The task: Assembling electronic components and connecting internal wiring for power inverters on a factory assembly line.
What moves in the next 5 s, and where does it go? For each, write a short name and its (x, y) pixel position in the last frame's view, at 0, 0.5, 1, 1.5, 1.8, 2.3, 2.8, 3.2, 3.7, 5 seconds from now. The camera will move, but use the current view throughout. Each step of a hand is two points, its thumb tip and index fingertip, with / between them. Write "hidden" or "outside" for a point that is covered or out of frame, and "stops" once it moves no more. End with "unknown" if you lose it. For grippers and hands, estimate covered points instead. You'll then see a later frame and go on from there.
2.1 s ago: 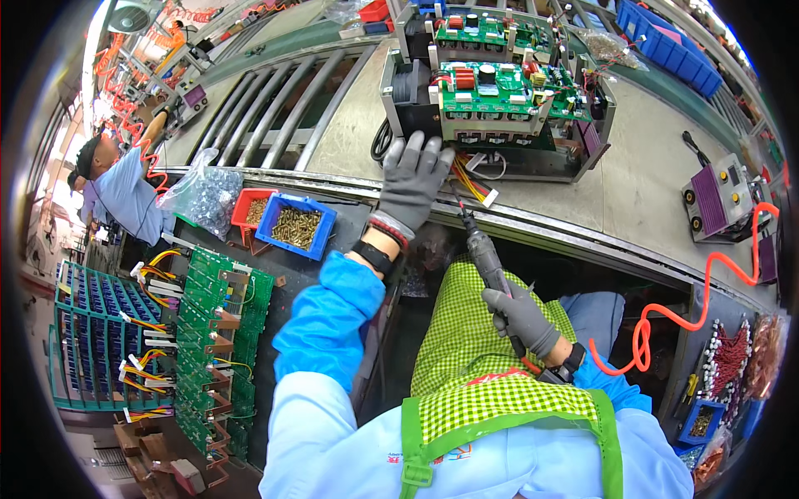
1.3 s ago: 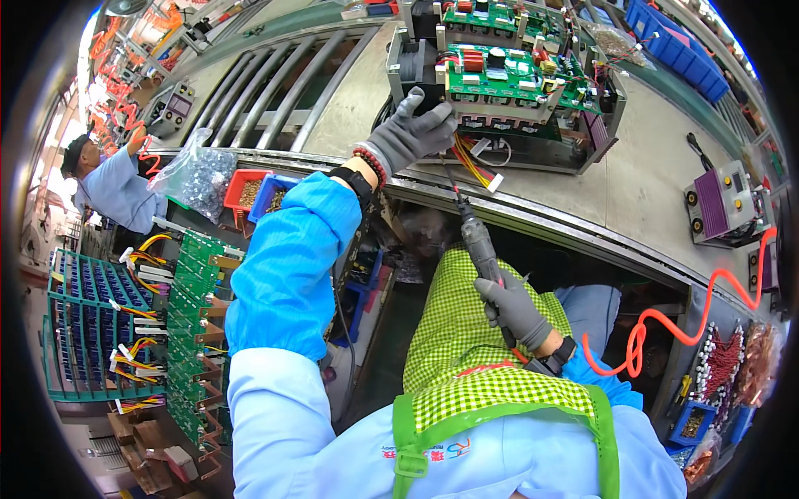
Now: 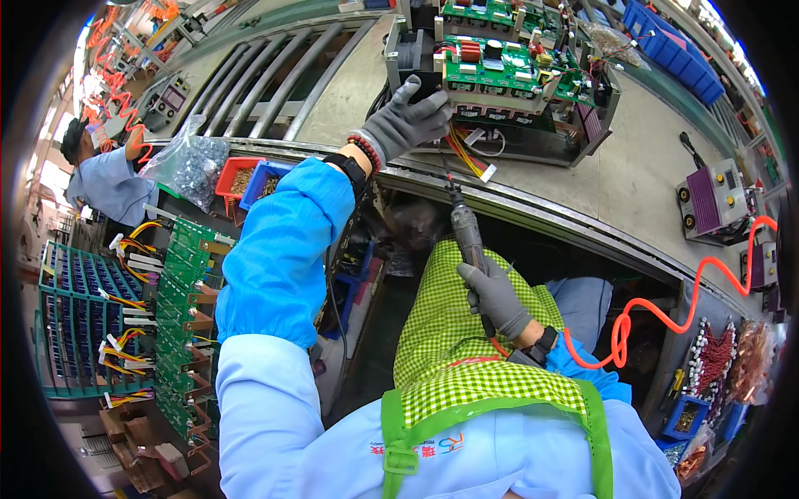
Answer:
grey pneumatic screwdriver: (472, 247) (448, 241) (451, 241) (464, 237) (449, 277) (670, 286) (664, 289) (673, 281) stops
yellow and red wire harness with white plug: (468, 156) (468, 156) (468, 156) (468, 156) (468, 156) (464, 163) (460, 170) (457, 176) (470, 160) (473, 170)
left hand: (426, 126)/(442, 123) (423, 127)/(439, 124) (418, 127)/(430, 119) (421, 120)/(428, 116) (417, 124)/(429, 118) (481, 198)/(510, 187) (460, 161)/(453, 145) (450, 141)/(458, 149) (472, 149)/(468, 155) (435, 141)/(449, 131)
right hand: (463, 268)/(468, 272) (452, 246)/(437, 263) (420, 256)/(415, 269) (417, 241)/(409, 242) (434, 308)/(435, 276) (670, 292)/(685, 284) (665, 277)/(674, 264) (518, 178)/(507, 155) (497, 137)/(496, 132) (669, 375)/(676, 381)

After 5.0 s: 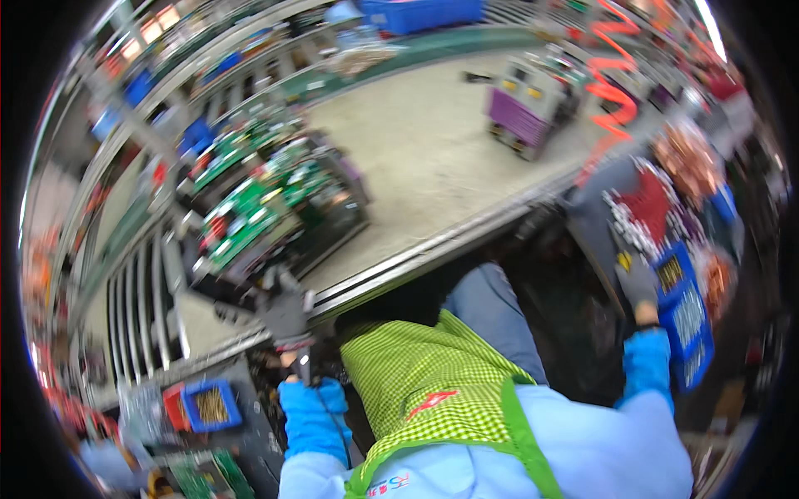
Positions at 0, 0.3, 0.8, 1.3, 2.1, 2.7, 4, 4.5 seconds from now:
yellow-handled pliers: (624, 261) (639, 251) (415, 254) (328, 249) (321, 246) (324, 240) (306, 250) (318, 244)
yellow and red wire harness with white plug: (300, 296) (301, 299) (299, 299) (302, 299) (309, 296) (308, 296) (312, 297) (316, 293)
left hand: (268, 288)/(272, 272) (264, 281)/(277, 267) (291, 275)/(281, 272) (292, 271)/(282, 269) (299, 273)/(285, 266) (294, 274)/(281, 263) (293, 272)/(283, 265) (318, 285)/(297, 277)
right hand: (619, 266)/(631, 261) (634, 253)/(641, 257) (438, 268)/(430, 248) (359, 255)/(354, 242) (347, 242)/(347, 235) (348, 234)/(345, 229) (330, 242)/(334, 230) (349, 244)/(349, 231)

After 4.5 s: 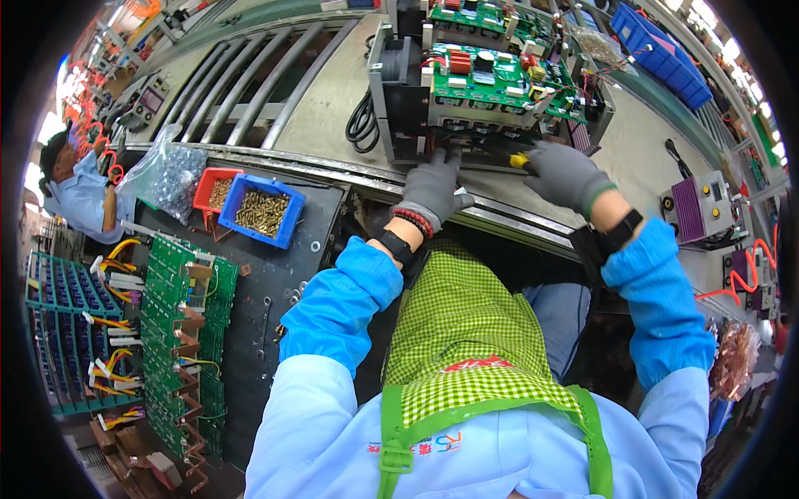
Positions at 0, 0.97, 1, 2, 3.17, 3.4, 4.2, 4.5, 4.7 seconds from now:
yellow-handled pliers: (517, 158) (530, 167) (530, 168) (502, 162) (502, 155) (596, 261) hidden hidden hidden
open inverter chassis with green circuit board: (492, 102) (492, 102) (492, 102) (492, 102) (492, 102) (492, 102) (463, 102) (455, 104) (456, 98)
yellow and red wire harness with white plug: (459, 192) (467, 147) (469, 147) (436, 142) (458, 130) stops
left hand: (467, 187)/(452, 165) (459, 162)/(458, 147) (458, 160)/(457, 146) (430, 164)/(427, 136) (436, 173)/(434, 147) (437, 177)/(434, 150) (534, 144)/(521, 148) (527, 141)/(518, 138) (526, 147)/(521, 140)
right hand: (535, 181)/(538, 171) (548, 188)/(550, 178) (545, 186)/(548, 177) (510, 179)/(518, 168) (521, 173)/(520, 165) (598, 285)/(609, 276) (632, 278)/(640, 269) (579, 225)/(584, 205) (579, 165)/(589, 136)

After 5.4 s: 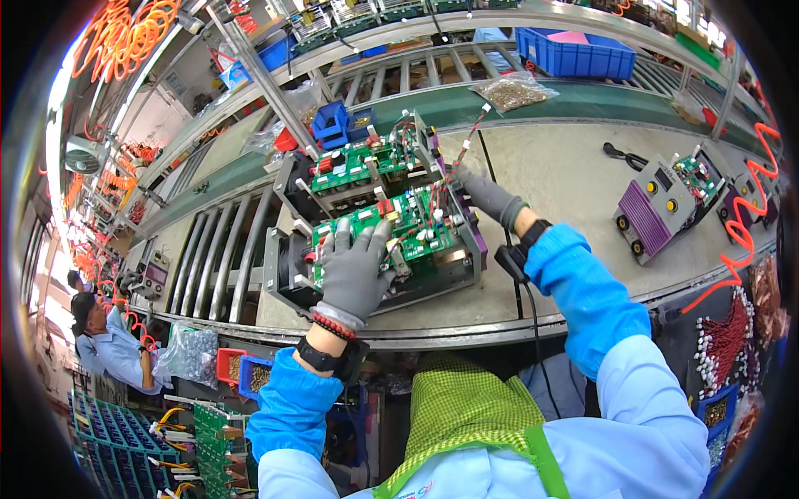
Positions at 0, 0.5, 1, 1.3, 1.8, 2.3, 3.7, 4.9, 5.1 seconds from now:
open inverter chassis with green circuit board: (381, 256) (382, 268) (392, 275) stops
red and black twisted wire with white plug: (467, 143) (467, 143) (467, 143) (467, 143) (467, 143) (480, 259) (491, 252) (474, 223) (466, 224)
left hand: (388, 277)/(379, 226) (381, 308)/(390, 271) (416, 212)/(418, 198) (442, 218)/(441, 212) (443, 215)/(449, 208) (430, 227)/(411, 231) (460, 297)/(471, 280) (390, 252)/(388, 232) (438, 238)/(430, 224)
right hand: (448, 172)/(442, 187) (458, 231)/(442, 217) (497, 199)/(497, 196) (473, 184)/(474, 176) (465, 229)/(467, 223) (453, 250)/(438, 221) (473, 247)/(472, 240) (451, 225)/(455, 220) (452, 228)/(451, 222)

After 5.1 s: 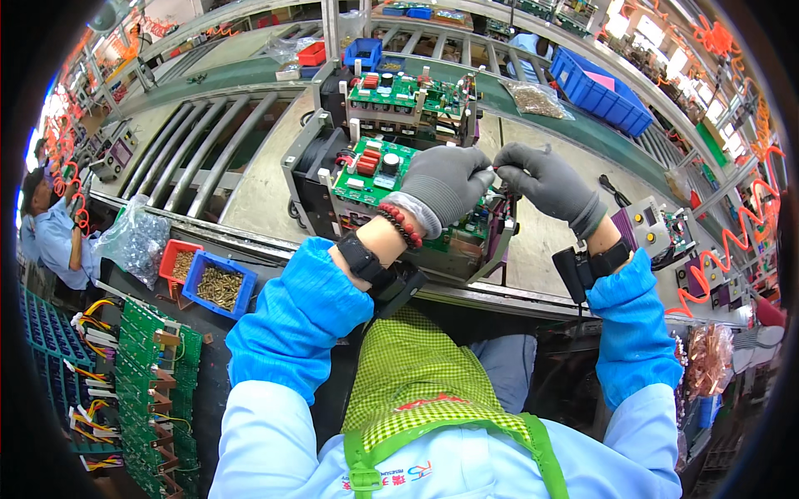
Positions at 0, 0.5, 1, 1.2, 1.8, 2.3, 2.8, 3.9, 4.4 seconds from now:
red and black twisted wire with white plug: (497, 181) (492, 183) (490, 201) (490, 203) (488, 200) (490, 199) (488, 198) (498, 202) (500, 206)
left hand: (488, 177)/(479, 164) (492, 187)/(488, 164) (481, 228)/(492, 228) (481, 228)/(491, 227) (483, 227)/(491, 226) (486, 226)/(493, 224) (487, 229)/(493, 225) (499, 218)/(495, 226) (494, 253)/(495, 274)
right hand: (503, 174)/(498, 170) (499, 180)/(498, 176) (506, 193)/(508, 188) (506, 193)/(507, 188) (504, 196)/(505, 187) (506, 196)/(511, 186) (505, 196)/(509, 188) (510, 220)/(506, 207) (506, 203)/(507, 196)

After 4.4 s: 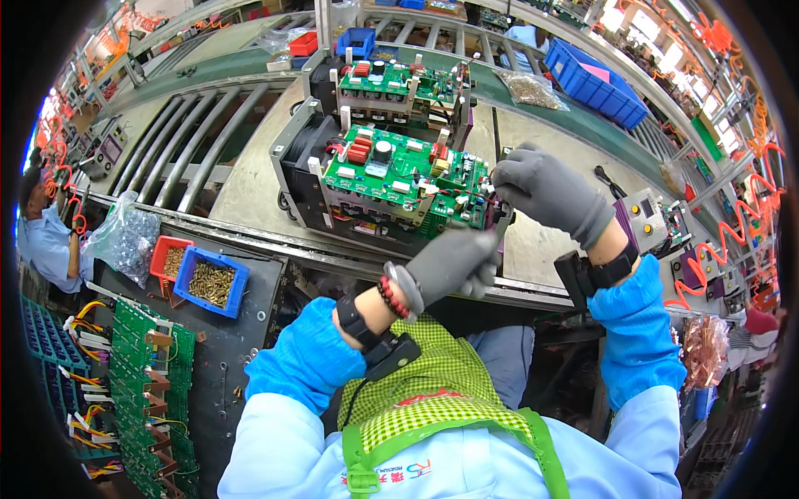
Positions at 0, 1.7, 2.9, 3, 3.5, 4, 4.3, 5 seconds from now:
red and black twisted wire with white plug: (494, 195) (489, 197) (508, 145) (501, 142) (485, 137) (515, 178) (519, 177) (523, 173)
left hand: (488, 243)/(489, 265) (474, 227)/(483, 226) (486, 132)/(481, 116) (491, 130)/(486, 116) (470, 115)/(465, 122) (483, 239)/(485, 253) (467, 217)/(477, 217) (466, 236)/(472, 228)
right hand: (500, 191)/(501, 183) (497, 194)/(502, 189) (503, 137)/(503, 139) (494, 135)/(497, 137) (485, 122)/(484, 112) (478, 153)/(479, 150) (481, 152)/(480, 149) (445, 189)/(431, 177)

